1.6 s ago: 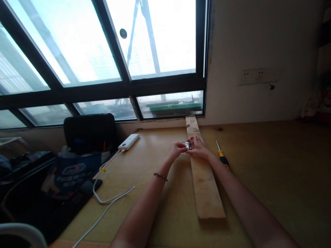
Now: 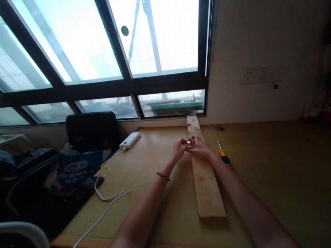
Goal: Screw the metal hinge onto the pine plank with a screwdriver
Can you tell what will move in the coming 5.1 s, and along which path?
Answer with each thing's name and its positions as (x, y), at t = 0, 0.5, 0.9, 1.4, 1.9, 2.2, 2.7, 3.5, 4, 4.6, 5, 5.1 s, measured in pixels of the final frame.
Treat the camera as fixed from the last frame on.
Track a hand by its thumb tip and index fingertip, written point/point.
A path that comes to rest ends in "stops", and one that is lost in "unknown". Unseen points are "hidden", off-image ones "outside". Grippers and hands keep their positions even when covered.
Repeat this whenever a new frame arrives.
left hand: (189, 144)/(188, 143) (162, 148)/(161, 149) (158, 151)/(157, 150) (185, 142)/(184, 142) (188, 142)/(187, 141) stops

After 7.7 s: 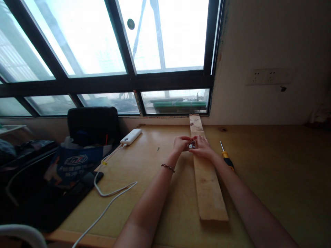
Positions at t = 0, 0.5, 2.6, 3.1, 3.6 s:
small wooden block: hidden hidden (183, 147) (183, 146) (155, 136)
left hand: (192, 142)/(192, 139) (192, 140)/(191, 136) (160, 149)/(159, 148) (180, 146)/(176, 150) (148, 135)/(150, 138)

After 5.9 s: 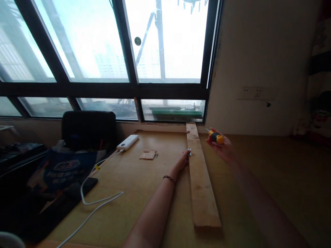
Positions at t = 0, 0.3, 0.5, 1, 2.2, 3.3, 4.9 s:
yellow and black screwdriver: (214, 136) (205, 132) (202, 136) (201, 136) (200, 135) (198, 139) (199, 138)
right hand: (213, 141)/(212, 131) (206, 127)/(204, 132) (202, 131)/(202, 136) (200, 132)/(201, 136) (198, 132)/(203, 128) (196, 136)/(202, 129) (196, 135)/(206, 125)

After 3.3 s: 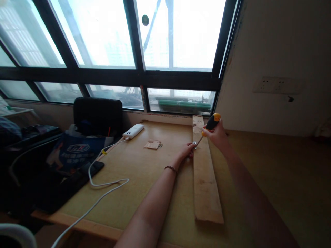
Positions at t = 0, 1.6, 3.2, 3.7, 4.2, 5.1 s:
yellow and black screwdriver: (206, 132) (207, 131) (224, 152) (225, 156) stops
right hand: (203, 129)/(210, 121) (204, 127)/(215, 118) (220, 151)/(223, 147) (196, 146)/(206, 138) unknown

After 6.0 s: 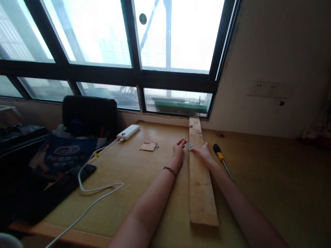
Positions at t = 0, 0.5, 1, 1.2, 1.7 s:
left hand: (186, 140)/(186, 139) (191, 150)/(190, 148) stops

